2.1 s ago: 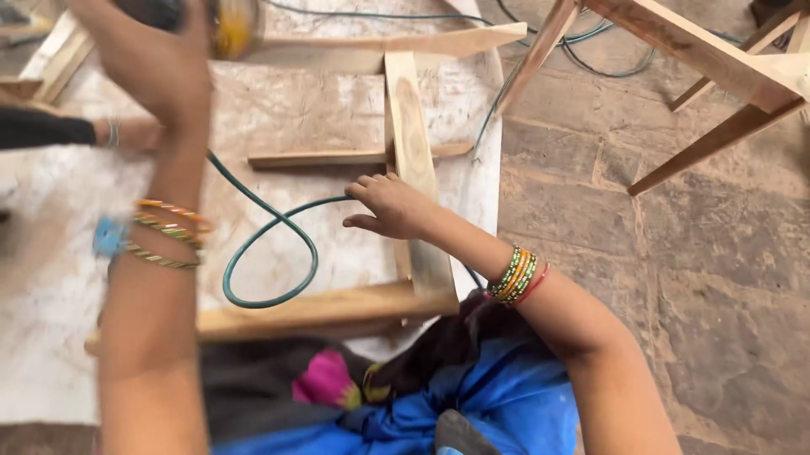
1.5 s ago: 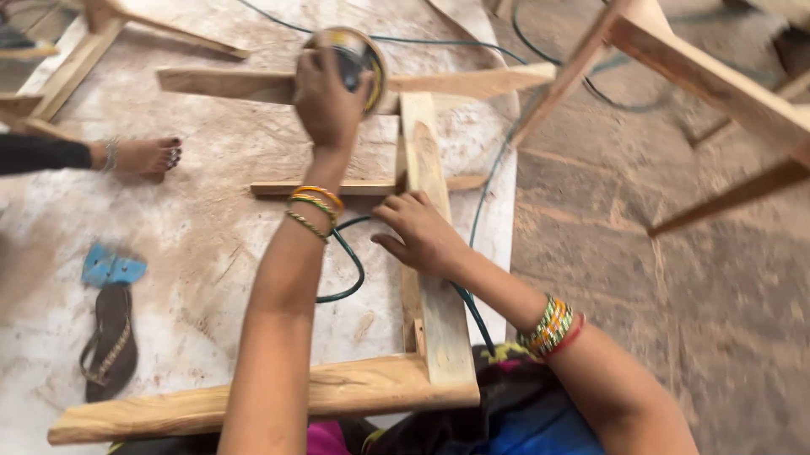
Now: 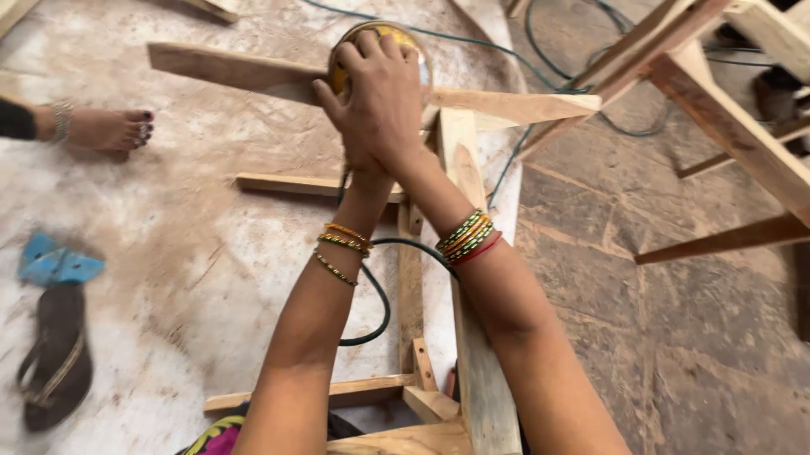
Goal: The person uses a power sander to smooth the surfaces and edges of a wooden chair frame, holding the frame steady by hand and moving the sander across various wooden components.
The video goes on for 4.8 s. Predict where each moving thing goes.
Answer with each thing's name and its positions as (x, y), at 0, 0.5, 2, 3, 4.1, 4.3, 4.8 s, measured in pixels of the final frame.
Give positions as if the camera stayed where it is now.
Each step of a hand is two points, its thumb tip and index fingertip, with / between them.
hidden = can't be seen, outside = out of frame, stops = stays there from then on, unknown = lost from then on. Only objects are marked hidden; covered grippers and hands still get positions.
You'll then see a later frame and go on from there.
yellow and black power sander: (378, 72) (387, 71) (348, 68) (264, 53) (336, 51) (308, 44) (238, 30)
teal air hose: (386, 240) (387, 241) (358, 230) (312, 245) (358, 199) (342, 209) (289, 224)
left hand: (358, 100)/(379, 78) (361, 84)/(390, 71) (320, 83)/(341, 66) (213, 70)/(236, 46) (308, 60)/(343, 34) (281, 56)/(317, 28) (232, 44)/(226, 22)
right hand: (319, 87)/(342, 61) (350, 76)/(369, 66) (286, 59)/(308, 64) (155, 34)/(187, 37) (299, 39)/(318, 40) (271, 37)/(289, 36) (149, 8)/outside

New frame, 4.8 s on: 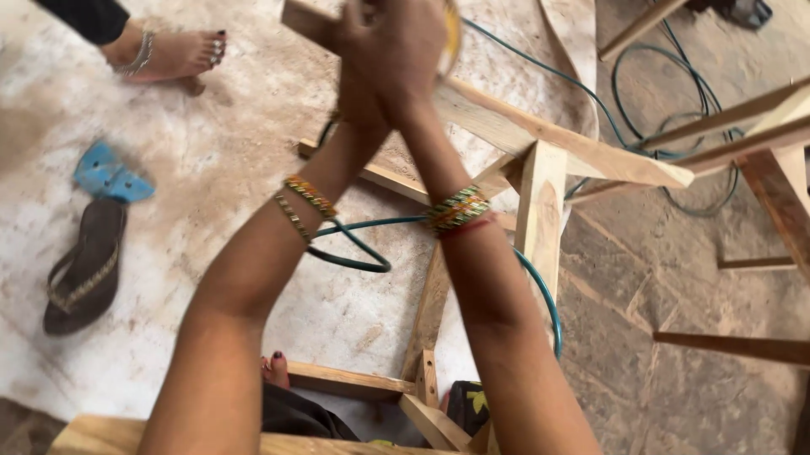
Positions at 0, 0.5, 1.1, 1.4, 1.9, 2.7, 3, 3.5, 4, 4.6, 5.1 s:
yellow and black power sander: (411, 35) (333, 21) (431, 49) (475, 69) (474, 80) (475, 93) (476, 93) (441, 73) (385, 48) (489, 80) (466, 60)
teal air hose: (380, 222) (338, 232) (391, 228) (442, 201) (432, 206) (427, 211) (436, 208) (392, 219) (336, 233) (447, 211) (425, 214)
left hand: (394, 44)/(393, 22) (298, 34)/(296, 16) (379, 43)/(413, 28) (443, 70)/(481, 61) (422, 75)/(458, 68) (424, 85)/(454, 77) (435, 81)/(459, 69) (407, 63)/(424, 57) (356, 42)/(336, 20) (476, 82)/(502, 74) (436, 64)/(470, 51)
right hand: outside outside (393, 25)/(395, 28) (458, 56)/(475, 63) (435, 53)/(464, 73) (437, 62)/(456, 71) (446, 63)/(465, 78) (382, 30)/(396, 47) outside (481, 54)/(490, 55) (447, 40)/(458, 45)

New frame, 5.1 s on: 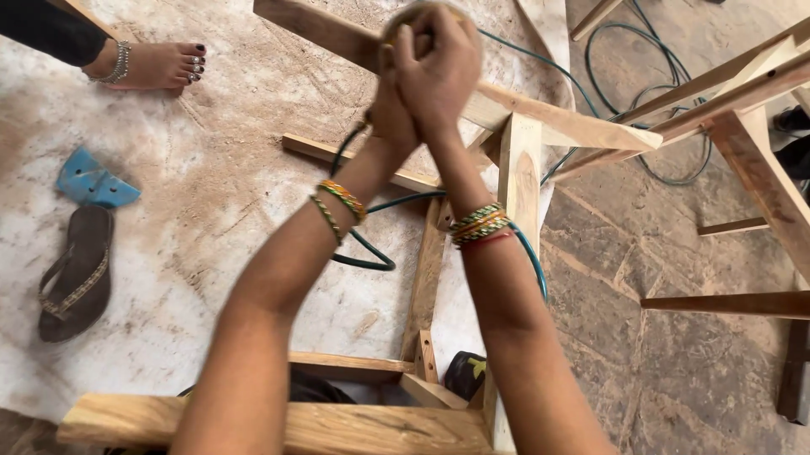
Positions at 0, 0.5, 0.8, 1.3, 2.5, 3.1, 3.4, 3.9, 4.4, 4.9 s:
yellow and black power sander: (428, 45) (327, 4) outside outside (171, 219) (323, 273) (379, 301) (415, 321) (418, 350) (569, 292)
wooden chair frame: (513, 272) (513, 272) (513, 272) (513, 272) (509, 301) (510, 303) (509, 312) (521, 314) (516, 328) (500, 334)
teal air hose: (399, 201) (311, 194) (301, 204) (353, 211) (338, 391) (353, 424) (369, 430) (380, 437) (362, 443) (361, 402)
left hand: (399, 51)/(432, 38) outside outside outside (201, 212)/(49, 187) (349, 273)/(294, 235) (393, 301)/(368, 272) (419, 330)/(417, 285) (430, 368)/(435, 316) (570, 308)/(616, 257)
right hand: (407, 26)/(418, 30) outside outside (358, 310)/(354, 252) (400, 430)/(375, 407) (391, 444)/(372, 415) (406, 442)/(377, 419) outside/(388, 447) outside outside/(374, 454)

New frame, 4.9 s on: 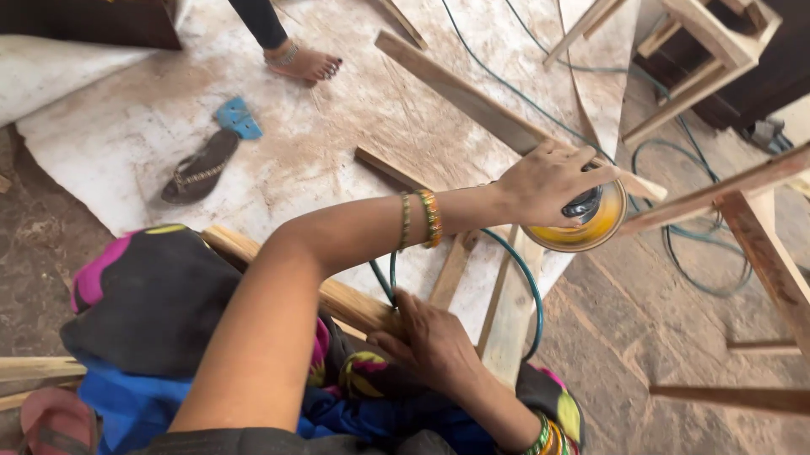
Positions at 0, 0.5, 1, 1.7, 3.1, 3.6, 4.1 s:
yellow and black power sander: (576, 207) (571, 228) (569, 223) (563, 220) (565, 221) (565, 218) (568, 214)
wooden chair frame: (516, 268) (527, 266) (523, 255) (522, 257) (519, 255) (523, 244) (523, 239)
teal air hose: (392, 272) (392, 280) (406, 202) (400, 262) (411, 204) (413, 207) (417, 210)
left hand: (576, 227)/(614, 172) (581, 238)/(618, 190) (583, 240)/(613, 188) (572, 239)/(608, 189) (580, 238)/(600, 188) (579, 232)/(594, 184) (583, 228)/(601, 174)
right hand: (374, 338)/(395, 294) (379, 333)/(403, 297) (378, 327)/(406, 301) (367, 333)/(398, 301) (365, 333)/(400, 309) (370, 335)/(404, 312) (374, 337)/(403, 296)

